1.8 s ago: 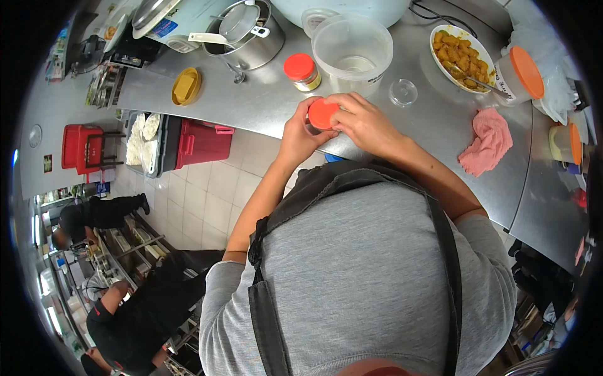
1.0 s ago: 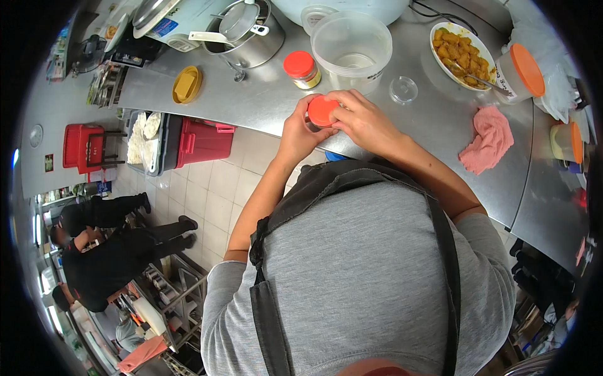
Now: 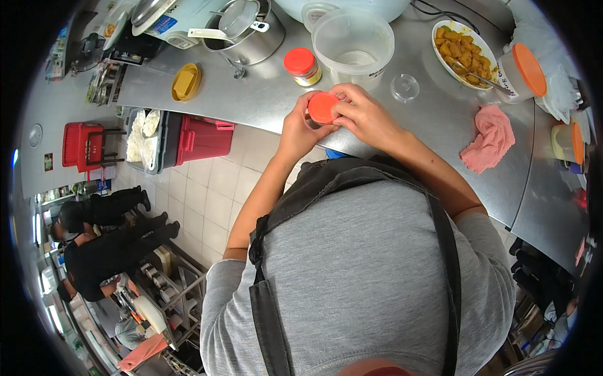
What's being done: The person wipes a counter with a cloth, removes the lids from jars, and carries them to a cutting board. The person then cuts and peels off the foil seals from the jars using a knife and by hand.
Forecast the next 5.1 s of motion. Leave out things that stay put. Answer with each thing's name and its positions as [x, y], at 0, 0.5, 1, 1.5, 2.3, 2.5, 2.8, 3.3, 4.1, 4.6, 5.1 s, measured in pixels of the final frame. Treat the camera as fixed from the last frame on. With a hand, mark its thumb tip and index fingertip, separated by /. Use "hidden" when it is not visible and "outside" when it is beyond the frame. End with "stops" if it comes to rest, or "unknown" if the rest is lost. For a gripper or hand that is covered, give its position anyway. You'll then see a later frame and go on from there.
glass jar with yellow label: [319, 117] [318, 117] [317, 117] [317, 115] [316, 113] [315, 113] [317, 114] [327, 113] [322, 136] [328, 127] [332, 143]
red jar lid: [324, 107] [323, 107] [322, 108] [321, 106] [319, 104] [318, 103] [322, 104] [322, 105] [317, 113] [319, 107] [321, 123]
right hand: [337, 123]/[339, 115] [336, 119]/[336, 111] [338, 122]/[332, 107] [342, 120]/[333, 108] [336, 118]/[335, 115] [333, 125]/[333, 122] [334, 126]/[332, 124] [333, 122]/[333, 92] [309, 139]/[318, 113] [316, 145]/[325, 102] [322, 167]/[322, 116]

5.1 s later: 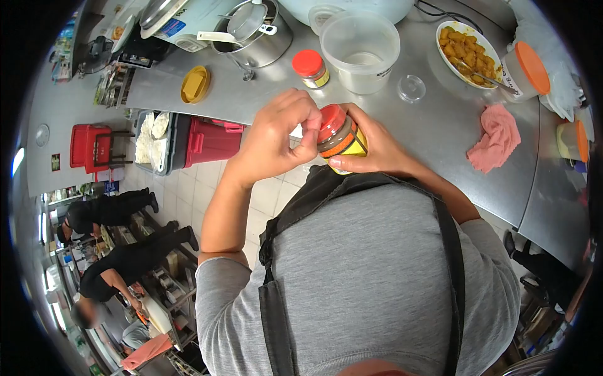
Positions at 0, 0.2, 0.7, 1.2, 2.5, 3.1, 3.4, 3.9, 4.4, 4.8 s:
glass jar with yellow label: [341, 141] [343, 141] [345, 131] [347, 139] [338, 125] [354, 103] [337, 119] [338, 138] [349, 110] [349, 110]
red jar lid: [330, 121] [330, 121] [336, 107] [334, 114] [332, 97] [350, 71] [333, 93] [321, 141] [346, 106] [346, 106]
clear plastic seal band: hidden hidden hidden [311, 133] [316, 108] [318, 102] [279, 115] [306, 108] [372, 103] [417, 101]
left hand: [312, 134]/[311, 127] [315, 133]/[311, 124] [326, 124]/[318, 111] [323, 125]/[317, 119] [322, 122]/[318, 119] [310, 131]/[310, 129] [281, 113]/[282, 96] [298, 111]/[302, 105] [336, 108]/[342, 97] [409, 121]/[410, 98]
right hand: [332, 164]/[330, 115] [332, 162]/[329, 118] [334, 148]/[334, 109] [335, 155]/[328, 118] [338, 121]/[323, 107] [380, 95]/[332, 85] [351, 134]/[324, 93] [342, 160]/[327, 91] [375, 129]/[375, 91] [427, 103]/[429, 83]

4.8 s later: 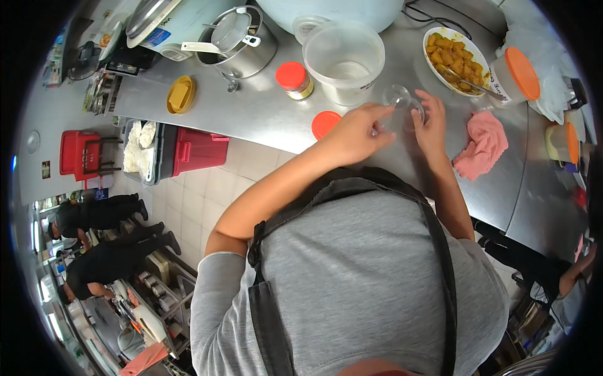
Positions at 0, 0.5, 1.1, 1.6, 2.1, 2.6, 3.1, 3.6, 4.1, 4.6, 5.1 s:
glass jar with yellow label: [329, 131] [329, 131] [325, 133] [331, 128] [333, 139] [329, 125] [334, 127] [330, 132] [329, 125] [323, 74] [323, 74]
red jar lid: [326, 125] [326, 125] [322, 126] [327, 125] [328, 132] [321, 113] [326, 119] [321, 123] [282, 103] [263, 104] [263, 104]
glass jar with yellow label: [298, 86] [298, 86] [298, 86] [298, 86] [298, 86] [298, 86] [298, 86] [298, 86] [298, 86] [297, 85] [331, 129]
red jar lid: [291, 75] [291, 75] [291, 75] [291, 75] [291, 75] [291, 75] [291, 75] [291, 75] [291, 75] [294, 76] [318, 122]
clear plastic seal band: [400, 115] [397, 98] [397, 98] [412, 100] [437, 139] stops
left hand: [393, 136]/[394, 111] [391, 133]/[395, 116] [324, 140]/[321, 105] [328, 144]/[334, 110] [331, 150]/[339, 117] [322, 149]/[326, 135] [340, 125]/[321, 106] [316, 129]/[310, 103] [300, 111]/[274, 93] [292, 92]/[289, 61] [308, 142]/[317, 114]
right hand: [412, 113]/[414, 93] [430, 113]/[432, 99] [325, 146]/[330, 98] [400, 124]/[398, 112] [326, 151]/[325, 117] [318, 137]/[323, 105] [320, 137]/[328, 108] [316, 141]/[324, 109] [319, 143]/[331, 104] [331, 130]/[332, 126] [319, 146]/[314, 100]

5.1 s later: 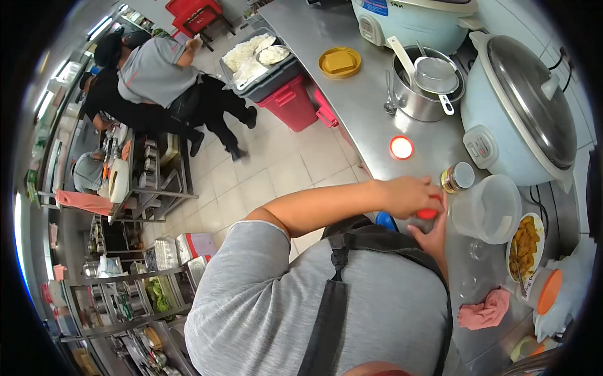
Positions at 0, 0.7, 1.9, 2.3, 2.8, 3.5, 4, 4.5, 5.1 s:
glass jar with yellow label: [457, 178] [457, 178] [457, 178] [457, 178] [457, 178] [462, 177] [412, 185] [244, 280] [223, 359]
glass jar with yellow label: [426, 216] [425, 216] [430, 214] [431, 214] [430, 217] [431, 221] [435, 220] [309, 225] [210, 319]
red jar lid: [429, 209] [431, 207] [414, 189] [424, 187] [428, 189] [428, 189] [428, 189] [428, 189] hidden
left hand: [414, 218]/[439, 208] [416, 258]/[412, 242] [425, 181]/[420, 182] [416, 199]/[423, 175] [387, 127]/[385, 119] [455, 193]/[469, 159] [408, 201]/[409, 166] [248, 291]/[230, 278] [227, 362]/[214, 362]
right hand: [412, 222]/[440, 192] [416, 216]/[446, 201] [420, 217]/[453, 210] [417, 220]/[456, 207] [424, 230]/[454, 209] [415, 227]/[445, 208] [414, 229]/[442, 210] [294, 255]/[288, 226] [217, 333]/[197, 325]

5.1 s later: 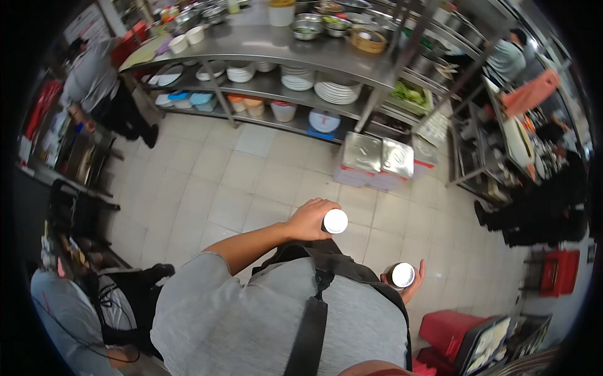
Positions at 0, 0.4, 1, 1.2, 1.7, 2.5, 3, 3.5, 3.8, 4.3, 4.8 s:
glass jar with yellow label: [334, 223] [271, 156] [178, 125] [152, 128] [135, 87] [127, 53] [141, 44] stops
glass jar with yellow label: [399, 276] [362, 187] [229, 79] [191, 81] [162, 68] [144, 46] stops
large knife with black handle: hidden hidden hidden hidden [146, 41] [146, 41] [146, 41] [146, 45] [132, 37] [137, 35] [144, 39]
left hand: [330, 236]/[339, 211] [276, 166]/[268, 140] [186, 126]/[174, 117] [158, 127]/[147, 123] [138, 88]/[132, 82] [128, 55]/[126, 50] [136, 44]/[138, 38] [130, 52]/[131, 51] [123, 47]/[124, 47] [130, 39]/[131, 40] [135, 41]/[136, 42]
right hand: [383, 277]/[411, 268] [350, 198]/[367, 173] [228, 90]/[228, 70] [190, 91]/[190, 75] [158, 76]/[162, 64] [141, 52]/[146, 42] stops

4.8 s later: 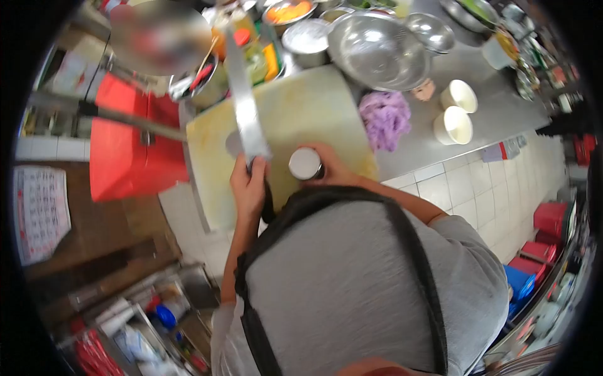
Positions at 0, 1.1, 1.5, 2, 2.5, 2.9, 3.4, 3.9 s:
large knife with black handle: [250, 127] [278, 133] [277, 131] [366, 120] [383, 145] [369, 157] [349, 174] [208, 183]
purple cloth: [384, 119] [384, 119] [384, 119] [390, 119] [386, 146] [390, 141] [385, 150] [392, 131]
left hand: [259, 157]/[261, 156] [280, 151]/[284, 150] [279, 153]/[282, 150] [344, 161]/[339, 161] [371, 168]/[370, 152] [365, 177]/[365, 161] [330, 208]/[332, 188] [220, 249]/[213, 233]
right hand: [304, 185]/[300, 147] [301, 184]/[301, 147] [303, 185]/[300, 147] [386, 138]/[391, 124] [390, 165]/[392, 156] [362, 144]/[359, 133] [362, 140]/[353, 119] [370, 129]/[374, 105]

